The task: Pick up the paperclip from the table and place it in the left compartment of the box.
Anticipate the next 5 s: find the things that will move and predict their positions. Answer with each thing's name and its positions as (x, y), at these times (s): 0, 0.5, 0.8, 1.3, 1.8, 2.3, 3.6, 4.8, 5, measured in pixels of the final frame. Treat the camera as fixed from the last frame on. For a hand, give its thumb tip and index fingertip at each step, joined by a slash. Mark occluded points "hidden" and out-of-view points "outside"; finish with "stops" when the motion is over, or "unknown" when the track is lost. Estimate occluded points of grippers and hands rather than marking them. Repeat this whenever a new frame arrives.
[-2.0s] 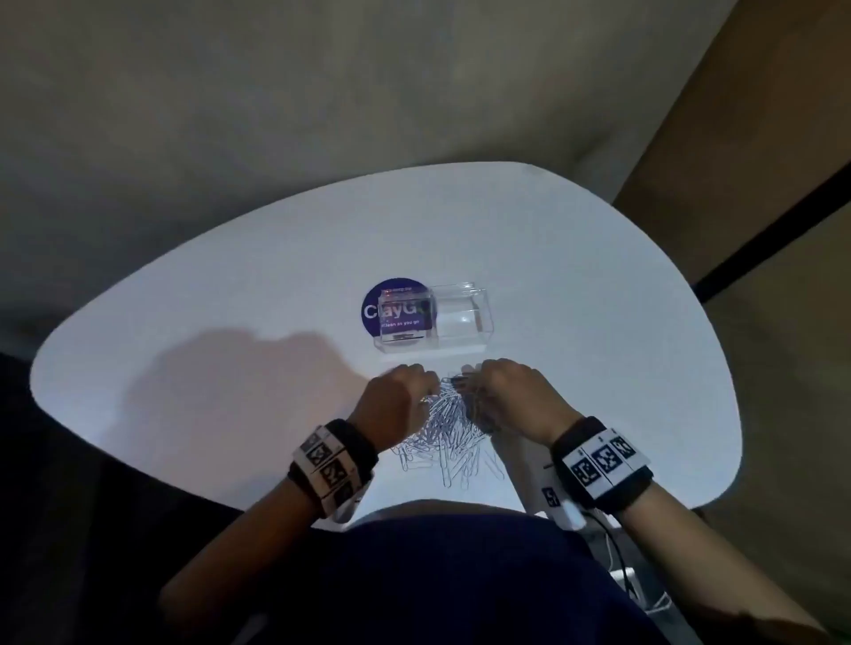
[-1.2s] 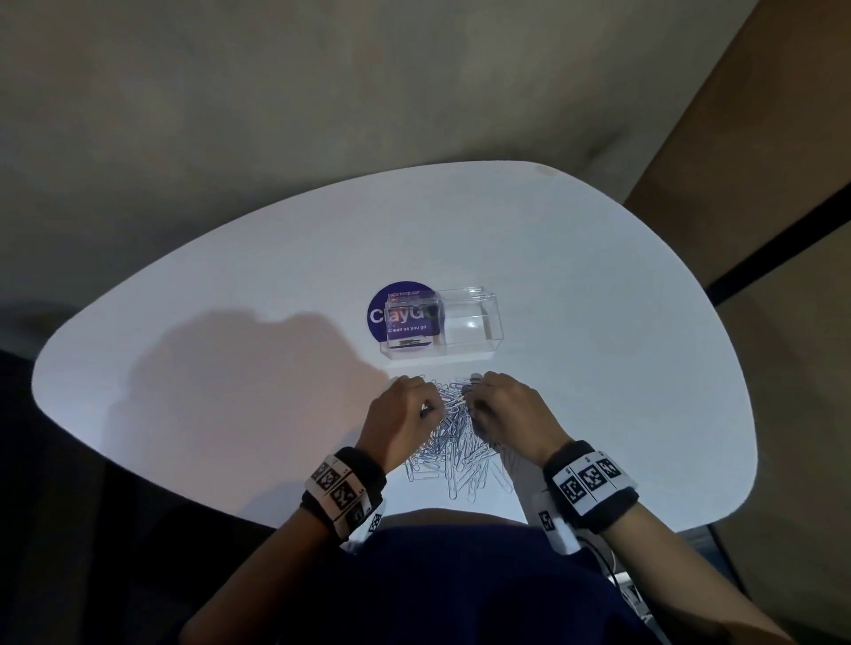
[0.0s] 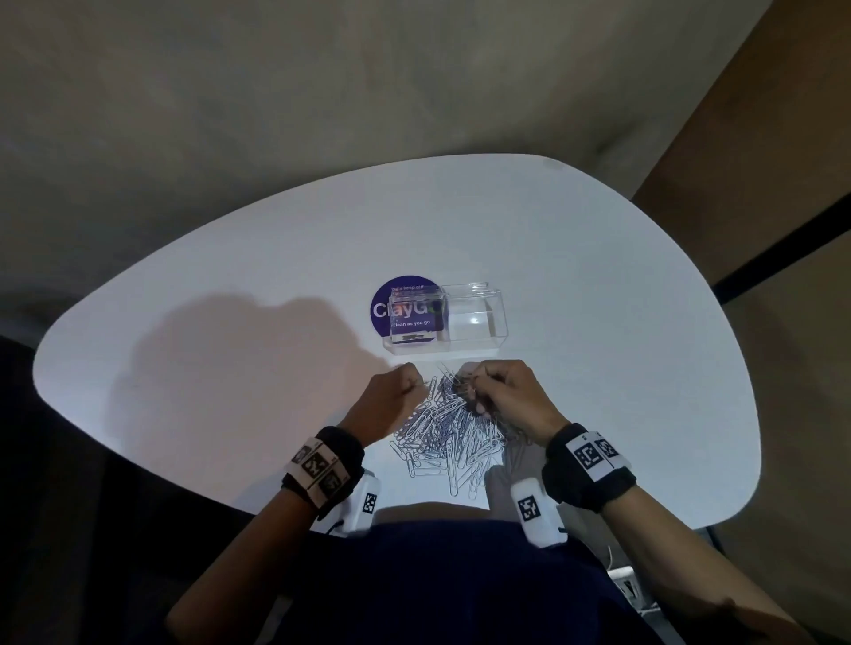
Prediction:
small bunch of paperclips: (460, 382) (433, 382) (434, 381) (439, 373) (424, 311) hidden hidden hidden hidden
left hand: (422, 389)/(412, 400) (400, 382)/(385, 394) (387, 384)/(394, 396) (410, 403)/(404, 406) (393, 342)/(388, 351) (420, 322)/(428, 326) (403, 411)/(405, 417) (413, 411)/(407, 408) (409, 401)/(400, 414)
right hand: (477, 385)/(473, 398) (438, 388)/(430, 385) (447, 392)/(442, 388) (440, 383)/(456, 383) (430, 322)/(426, 325) (479, 329)/(471, 334) (472, 403)/(468, 407) (461, 389)/(450, 385) (461, 390)/(456, 400)

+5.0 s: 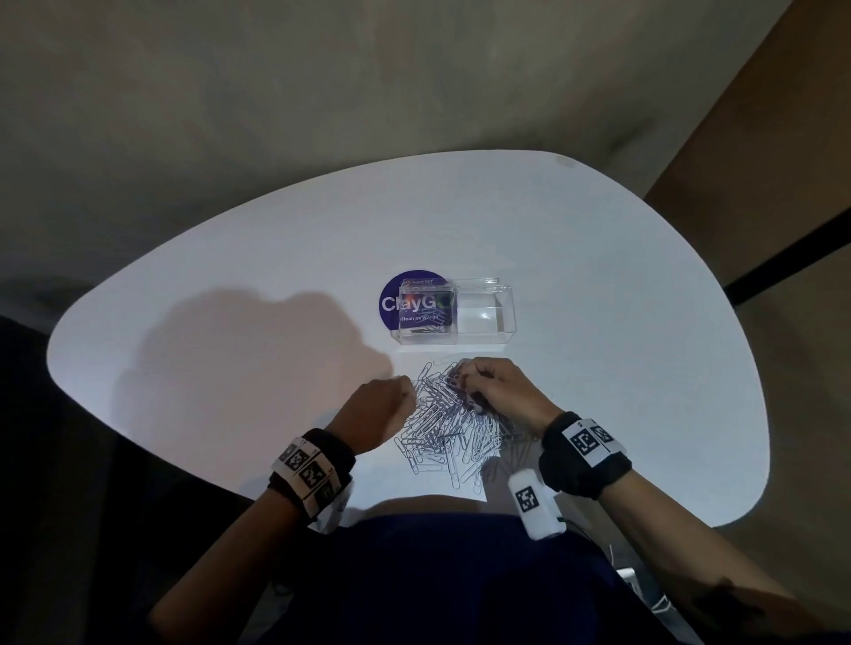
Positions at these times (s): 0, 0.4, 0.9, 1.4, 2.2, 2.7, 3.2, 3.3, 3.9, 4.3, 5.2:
small bunch of paperclips: (461, 383) (458, 393) (457, 389) (455, 360) (411, 298) hidden hidden hidden hidden hidden hidden
small bunch of paperclips: hidden hidden hidden hidden hidden hidden hidden hidden hidden (460, 367) (451, 388)
left hand: (416, 395)/(407, 408) (396, 388)/(386, 396) (403, 369)/(394, 386) (426, 297)/(409, 307) (365, 347)/(388, 343) (397, 402)/(402, 382) (403, 390)/(402, 384) (400, 383)/(409, 372) (429, 370)/(428, 374) (417, 379)/(412, 387) (411, 402)/(403, 395)
right hand: (468, 385)/(463, 394) (451, 406)/(466, 407) (464, 400)/(460, 405) (462, 362)/(467, 368) (427, 304)/(419, 309) (447, 344)/(433, 347) (468, 385)/(465, 383) (479, 386)/(473, 389) (455, 386)/(457, 376) (467, 378)/(473, 379) (446, 406)/(433, 393)

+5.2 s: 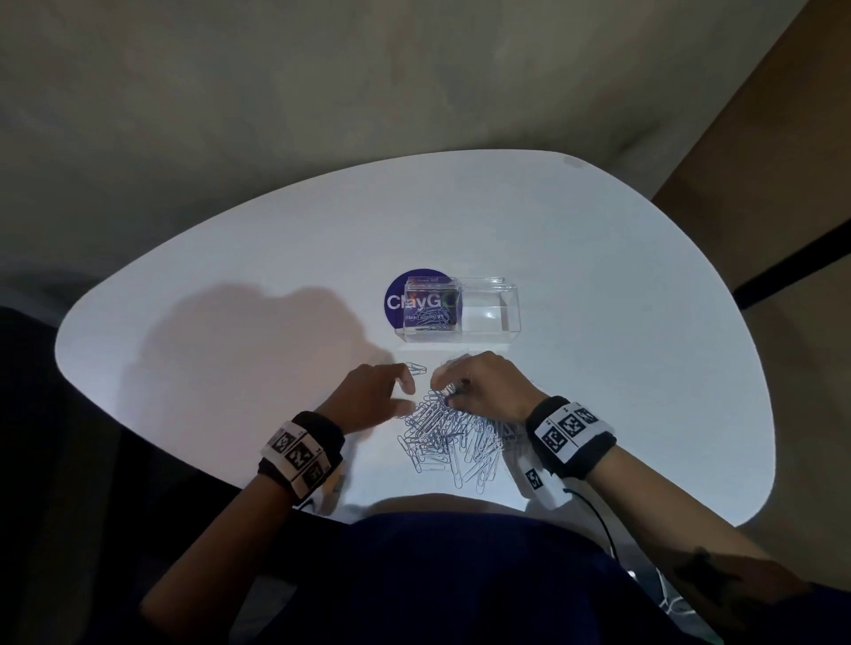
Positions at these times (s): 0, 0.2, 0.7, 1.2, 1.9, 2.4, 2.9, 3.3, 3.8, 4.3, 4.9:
small bunch of paperclips: (455, 387) (454, 385) (452, 380) (449, 376) (424, 302) hidden hidden hidden hidden hidden hidden
pair of blue paperclips: (416, 368) (416, 368) (416, 368) (416, 368) (416, 368) (416, 368) (419, 377) (410, 384) hidden hidden hidden
left hand: (415, 401)/(407, 393) (409, 409)/(407, 402) (402, 387)/(394, 392) (412, 338)/(404, 339) (391, 300)/(408, 303) (406, 379)/(414, 366) (418, 376)/(413, 376) (401, 379)/(403, 384) (399, 377)/(409, 379) (431, 409)/(414, 406) (402, 384)/(408, 370)
right hand: (450, 405)/(437, 392) (464, 395)/(464, 396) (445, 405)/(447, 404) (451, 383)/(445, 383) (440, 302)/(424, 309) (457, 319)/(447, 318) (454, 402)/(451, 390) (457, 392)/(454, 397) (463, 380)/(460, 379) (432, 387)/(447, 388) (447, 394)/(469, 391)

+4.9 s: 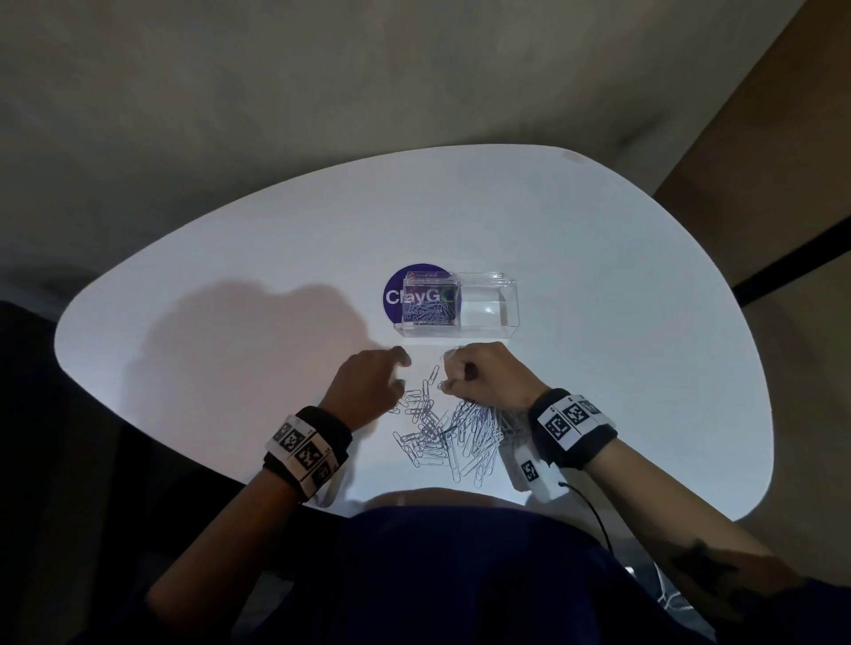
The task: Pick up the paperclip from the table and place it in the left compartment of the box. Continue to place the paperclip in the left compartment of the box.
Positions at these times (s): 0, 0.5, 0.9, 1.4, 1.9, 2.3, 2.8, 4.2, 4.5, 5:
left hand: (401, 378)/(407, 365) (426, 399)/(425, 404) (405, 370)/(405, 371) (442, 407)/(439, 371) (428, 387)/(427, 390) (420, 340)/(420, 351) (426, 287)/(423, 295) (362, 387)/(373, 373) (363, 389)/(363, 390) (373, 408)/(365, 399)
right hand: (446, 388)/(468, 385) (463, 372)/(469, 378) (464, 369)/(461, 383) (446, 385)/(453, 372) (460, 388)/(460, 392) (437, 402)/(460, 392) (456, 372)/(458, 386) (436, 328)/(435, 331) (426, 405)/(434, 394) (433, 406)/(436, 405)

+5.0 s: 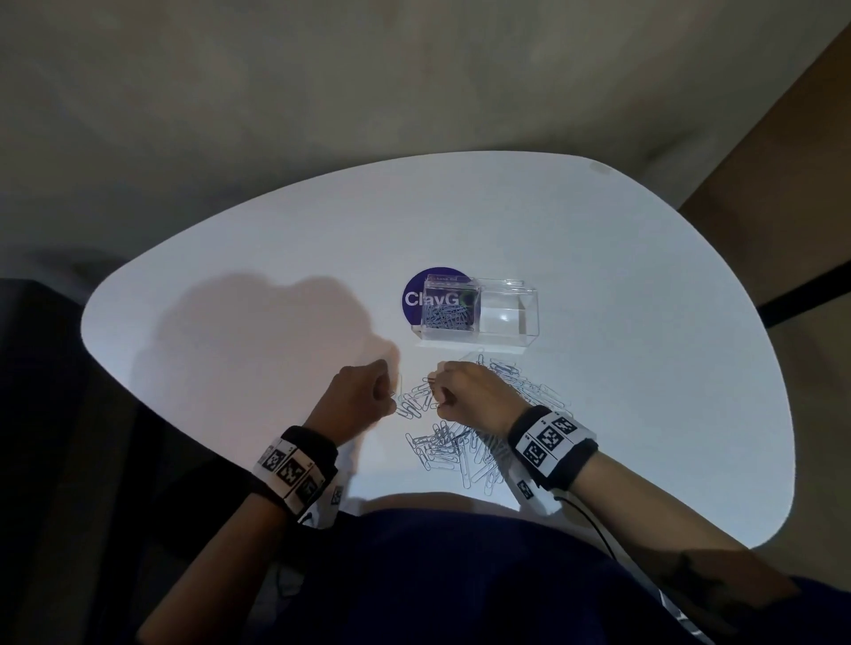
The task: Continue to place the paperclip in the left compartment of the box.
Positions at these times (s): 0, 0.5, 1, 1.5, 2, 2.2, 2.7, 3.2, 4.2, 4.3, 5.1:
small bunch of paperclips: hidden (432, 381) (438, 380) (436, 380) (470, 339) (471, 310) (435, 299) hidden hidden hidden hidden
small bunch of paperclips: hidden hidden hidden hidden hidden hidden hidden (447, 422) (440, 394) (438, 395) hidden
left hand: (387, 408)/(380, 399) (402, 413)/(399, 404) (408, 408)/(411, 413) (399, 367)/(397, 366) (446, 300)/(458, 301) (435, 310)/(456, 306) (399, 360)/(415, 361) (445, 424)/(447, 420) (444, 394)/(444, 391) (443, 394)/(441, 392) (420, 375)/(423, 379)
right hand: (446, 410)/(450, 409) (452, 405)/(454, 402) (438, 384)/(443, 375) (442, 389)/(455, 390) (476, 343)/(471, 349) (476, 323)/(475, 322) (454, 306)/(441, 306) (494, 429)/(478, 397) (450, 407)/(451, 400) (459, 402)/(457, 400) (468, 409)/(469, 409)

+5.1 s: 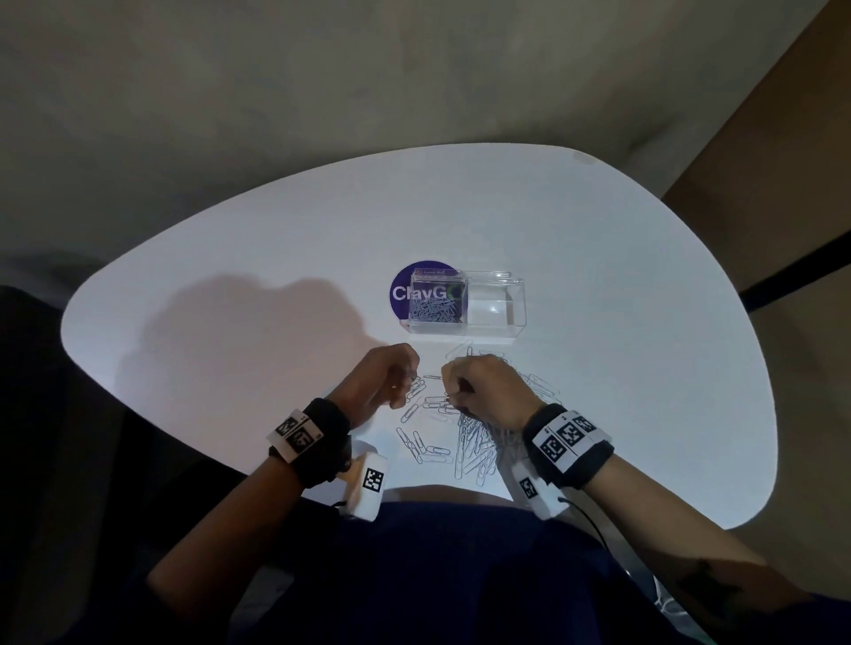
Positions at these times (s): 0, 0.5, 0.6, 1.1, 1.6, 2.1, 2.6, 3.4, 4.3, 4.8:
small bunch of paperclips: hidden hidden hidden hidden hidden hidden hidden (412, 374) (449, 294) hidden
small bunch of paperclips: hidden (468, 379) (469, 374) hidden hidden hidden (480, 386) (473, 375) (462, 320) (423, 299)
left hand: (410, 369)/(413, 372) (422, 360)/(402, 369) (425, 363)/(416, 374) (432, 351)/(421, 378) (435, 376)/(439, 377) (438, 380)/(430, 373) (430, 381)/(423, 383) (421, 360)/(418, 365) (430, 291)/(451, 289) (373, 329)/(396, 328)
right hand: (458, 401)/(460, 401) (470, 393)/(467, 379) (475, 384)/(473, 377) (470, 379)/(480, 375) (474, 383)/(479, 377) (483, 374)/(483, 367) (482, 393)/(489, 396) (463, 365)/(475, 378) (454, 313)/(456, 325) (435, 288)/(423, 303)

